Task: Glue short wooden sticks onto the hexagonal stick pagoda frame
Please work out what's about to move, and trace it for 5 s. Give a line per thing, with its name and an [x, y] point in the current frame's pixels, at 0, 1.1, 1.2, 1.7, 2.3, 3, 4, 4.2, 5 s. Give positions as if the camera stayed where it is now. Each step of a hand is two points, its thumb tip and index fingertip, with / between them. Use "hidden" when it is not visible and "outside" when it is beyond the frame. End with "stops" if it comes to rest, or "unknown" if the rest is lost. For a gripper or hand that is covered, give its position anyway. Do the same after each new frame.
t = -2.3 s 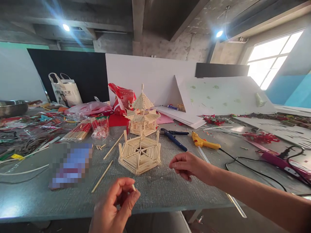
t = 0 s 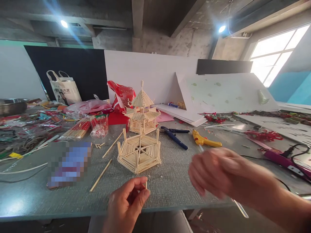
short wooden stick: [146, 185] [169, 194] [170, 194] [177, 196] [172, 189] [171, 186] [164, 159] stops
left hand: [148, 192]/[148, 183] [173, 198]/[167, 187] [175, 199]/[168, 187] [181, 199]/[174, 192] [177, 191]/[169, 191] [178, 190]/[173, 192] [153, 192]/[152, 191] stops

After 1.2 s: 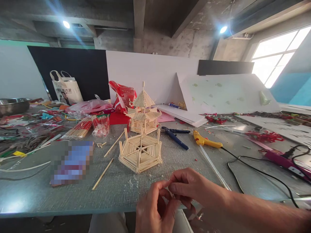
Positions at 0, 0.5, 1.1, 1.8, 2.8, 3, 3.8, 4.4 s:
short wooden stick: [172, 193] [178, 195] [174, 188] [172, 185] [165, 159] [166, 160] [164, 160] [163, 159]
left hand: [176, 198]/[169, 186] [182, 198]/[175, 191] [178, 190]/[170, 190] [179, 189]/[174, 191] [154, 191]/[153, 190] [155, 191]/[154, 192] [156, 189]/[155, 191] [155, 188]/[156, 190]
right hand: [168, 187]/[171, 194] [196, 159]/[199, 164] [212, 138]/[209, 136] [173, 187]/[175, 191] [164, 158]/[167, 160] [165, 159]/[168, 161] [165, 160]/[167, 163] [163, 159]/[165, 162]

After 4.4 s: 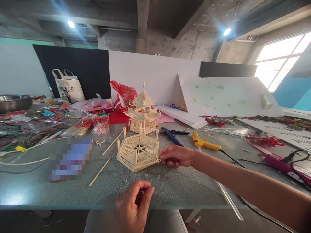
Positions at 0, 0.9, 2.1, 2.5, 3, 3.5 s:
short wooden stick: [160, 159] [158, 159] [159, 158] [162, 156] [167, 161] [167, 166]
left hand: [150, 186]/[151, 189] [150, 188]/[151, 190] [150, 188]/[151, 190] [151, 188]/[152, 190] [128, 172]/[128, 171] [136, 178]/[138, 174]
right hand: [160, 159]/[162, 162] [159, 159]/[162, 162] [160, 157]/[164, 161] [162, 156]/[168, 160] [167, 160]/[171, 164] [166, 166]/[171, 171]

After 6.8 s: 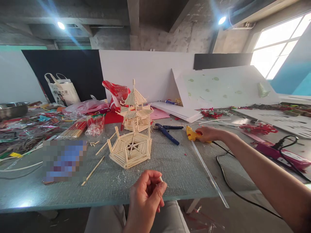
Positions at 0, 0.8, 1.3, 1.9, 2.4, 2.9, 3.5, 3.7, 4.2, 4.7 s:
short wooden stick: [161, 179] [171, 188] [170, 188] [117, 174] [115, 165] [115, 165] stops
left hand: [165, 181]/[162, 179] [172, 191]/[171, 186] [171, 192]/[172, 187] [120, 177]/[117, 173] [118, 166]/[116, 166] [118, 167]/[116, 166] stops

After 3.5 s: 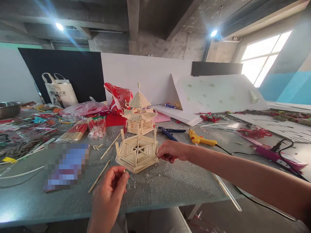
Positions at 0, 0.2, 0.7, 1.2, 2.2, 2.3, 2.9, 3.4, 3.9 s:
short wooden stick: [125, 171] [125, 171] [124, 170] [124, 171] [157, 178] [162, 178] [168, 183] [166, 161] [157, 157]
left hand: [128, 172]/[125, 172] [128, 172]/[125, 171] [128, 172]/[125, 171] [128, 173]/[125, 171] [161, 179]/[155, 179] [166, 179]/[160, 180] [174, 185]/[170, 181] [158, 187]/[155, 179] [131, 185]/[129, 179]
right hand: [158, 158]/[162, 158] [158, 158]/[162, 158] [159, 157]/[162, 159] [163, 155]/[166, 156] [181, 156]/[181, 159] [175, 170]/[174, 174] [171, 182]/[174, 187] [165, 162]/[170, 164] [158, 159]/[163, 159]

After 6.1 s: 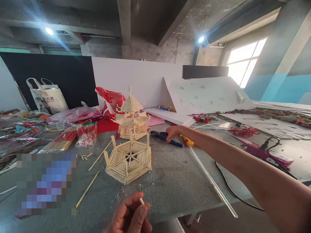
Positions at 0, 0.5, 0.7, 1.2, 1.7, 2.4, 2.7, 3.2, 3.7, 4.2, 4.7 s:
short wooden stick: hidden hidden [148, 194] [161, 169] [163, 170] [164, 170] [165, 169] [167, 168] hidden hidden hidden
blue cutting pliers: [166, 137] [179, 130] [212, 171] [200, 203] [194, 199] [194, 197] [195, 195] [196, 193] [196, 192] [193, 177] [201, 178]
right hand: [166, 139]/[167, 137] [178, 141]/[180, 141] [206, 179]/[200, 177] [208, 228]/outside [200, 223]/[197, 220] [201, 217]/[201, 218] [202, 213]/[202, 217] [199, 210]/[205, 212] [192, 201]/[210, 218] [187, 187]/[206, 197] [199, 189]/[214, 202]

